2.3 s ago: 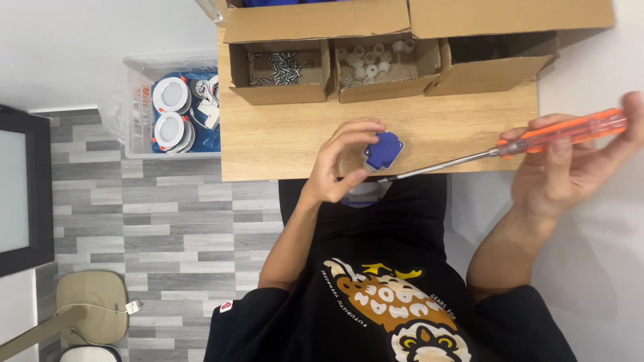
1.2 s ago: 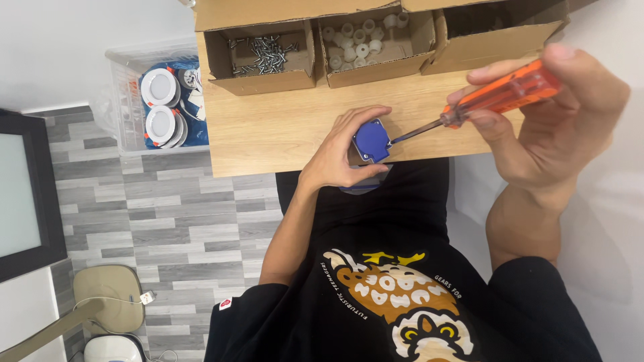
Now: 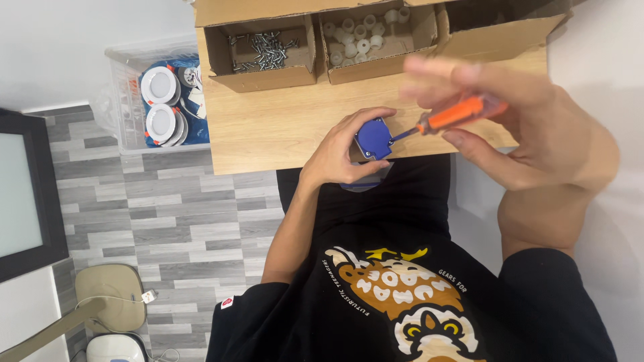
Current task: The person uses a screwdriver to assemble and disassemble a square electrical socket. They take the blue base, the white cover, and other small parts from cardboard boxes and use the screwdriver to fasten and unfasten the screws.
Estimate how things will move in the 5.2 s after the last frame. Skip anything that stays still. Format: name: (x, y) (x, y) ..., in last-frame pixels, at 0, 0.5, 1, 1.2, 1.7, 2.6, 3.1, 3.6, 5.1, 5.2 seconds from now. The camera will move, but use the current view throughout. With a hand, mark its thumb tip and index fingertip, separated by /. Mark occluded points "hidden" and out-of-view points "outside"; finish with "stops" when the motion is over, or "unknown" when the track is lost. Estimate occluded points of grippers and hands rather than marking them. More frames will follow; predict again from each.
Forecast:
orange-handled screwdriver: (431, 124) (430, 125) (428, 137) (424, 128) (423, 135) (428, 139) (430, 131) (424, 139) stops
right hand: (451, 129)/(457, 76) (394, 142)/(451, 82) (440, 149)/(441, 111) (409, 138)/(444, 96) (454, 140)/(437, 101) (461, 147)/(441, 117) (398, 142)/(460, 105) (435, 153)/(437, 116) (385, 157)/(446, 104) (393, 164)/(435, 101)

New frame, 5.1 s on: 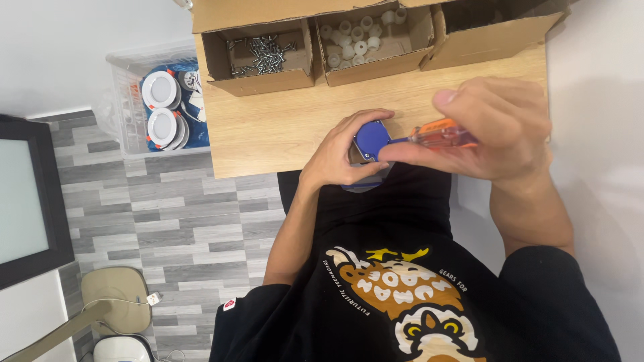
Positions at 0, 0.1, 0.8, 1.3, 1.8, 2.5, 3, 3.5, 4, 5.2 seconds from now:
orange-handled screwdriver: (421, 136) (418, 136) (410, 138) (412, 136) (419, 110) (487, 74) (438, 85) (402, 100) stops
assembled white socket with blue lid: (370, 141) (371, 141) (371, 141) (372, 140) (372, 137) (373, 137) (372, 136) (376, 130) (382, 132) (386, 131)
left hand: (384, 164)/(388, 115) (385, 165)/(388, 115) (388, 164)/(389, 116) (389, 165)/(386, 116) (392, 161)/(385, 114) (392, 162)/(384, 109) (394, 156)/(376, 110) (387, 150)/(367, 103) (387, 157)/(373, 110) (388, 156)/(383, 114)
right hand: (383, 157)/(443, 103) (391, 165)/(432, 101) (403, 158)/(421, 118) (419, 153)/(427, 108) (413, 110)/(463, 48) (535, 55)/(594, 31) (474, 79)/(504, 67) (429, 106)/(441, 91) (402, 126)/(405, 91) (403, 150)/(403, 101)

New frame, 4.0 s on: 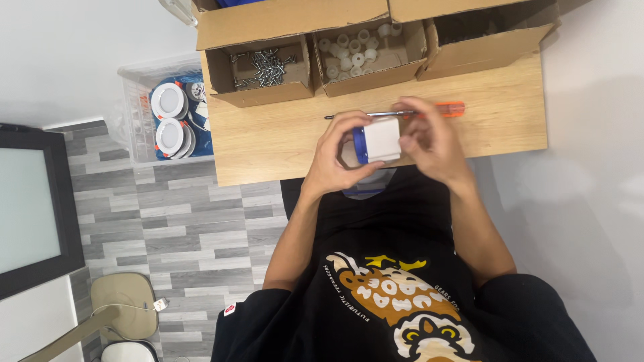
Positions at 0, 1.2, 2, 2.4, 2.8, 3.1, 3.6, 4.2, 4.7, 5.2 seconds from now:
left hand: (383, 166)/(368, 121) (384, 165)/(377, 125) (382, 164)/(383, 134) (381, 165)/(372, 114) (383, 167)/(374, 122) (379, 162)/(368, 110) (382, 163)/(375, 129) (382, 162)/(371, 116) (383, 165)/(378, 128) (382, 168)/(371, 122)
right hand: (397, 136)/(399, 102) (399, 159)/(398, 112) (401, 159)/(392, 121) (394, 171)/(393, 132) (395, 159)/(398, 111) (393, 163)/(400, 123) (395, 160)/(397, 107) (389, 165)/(396, 115) (396, 156)/(393, 119) (395, 170)/(398, 116)

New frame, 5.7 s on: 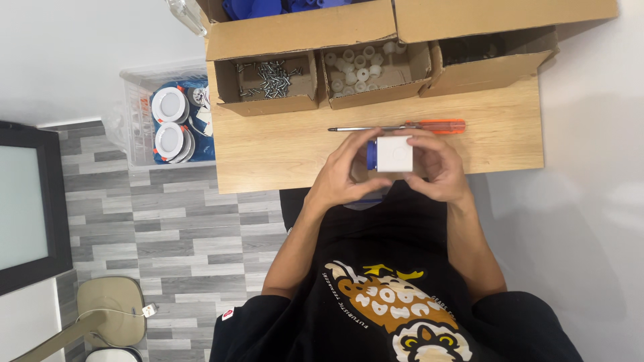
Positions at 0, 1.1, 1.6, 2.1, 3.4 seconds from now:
assembled white socket with blue lid: (389, 154) (132, 124) (209, 135) hidden hidden
left hand: (391, 184)/(381, 130) (140, 137)/(111, 121) (226, 138)/(206, 127) (226, 132)/(223, 125) outside
right hand: (402, 175)/(409, 139) (406, 168)/(402, 142) (399, 171)/(392, 146) (397, 170)/(389, 149) (403, 167)/(395, 154)

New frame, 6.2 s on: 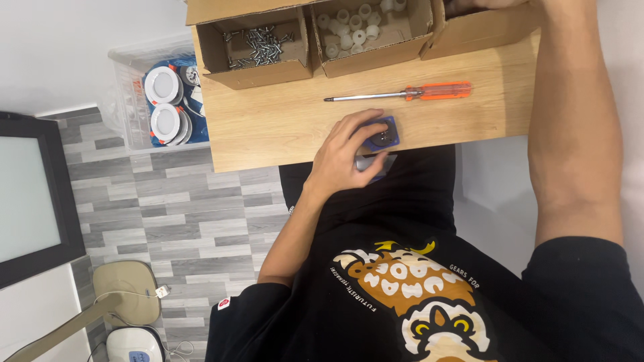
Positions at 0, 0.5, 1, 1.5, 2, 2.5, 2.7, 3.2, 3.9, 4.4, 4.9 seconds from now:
left hand: (387, 153)/(387, 128) (386, 157)/(383, 127) (391, 155)/(367, 119) (380, 144)/(374, 123) (373, 138)/(379, 137) (370, 139)/(378, 138) (372, 141)/(378, 140) (373, 142)/(378, 139) (375, 142)/(379, 139) (374, 145)/(377, 143) (374, 152)/(374, 150)

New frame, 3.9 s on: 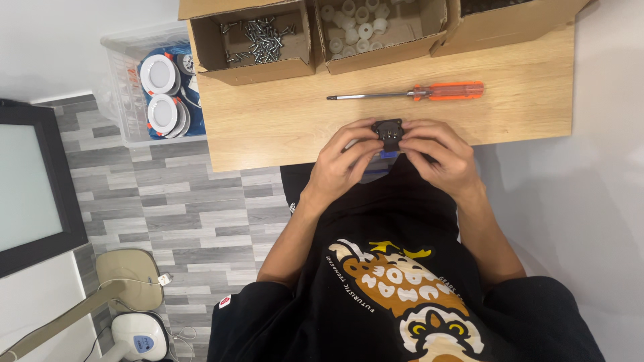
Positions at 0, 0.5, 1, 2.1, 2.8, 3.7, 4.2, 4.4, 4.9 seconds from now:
blue socket base with black terminal core: (388, 138) (390, 139) (390, 141) (385, 143) (383, 146) (366, 134) (357, 136) (355, 137) (330, 141)
thin black square gasket: (388, 134) (390, 135) (390, 139) (385, 142) (383, 147) (364, 137) (353, 136) (351, 137) (330, 140)
left hand: (380, 144)/(385, 142) (379, 148)/(382, 145) (379, 154)/(379, 152) (389, 164)/(368, 144) (386, 165)/(366, 148) (370, 158)/(359, 118) (350, 148)/(346, 119) (351, 157)/(341, 118) (342, 168)/(320, 119)
right hand: (400, 142)/(400, 142) (402, 143)/(401, 142) (403, 150)/(402, 149) (401, 150)/(399, 151) (400, 130)/(396, 123) (424, 40)/(429, 29) unknown

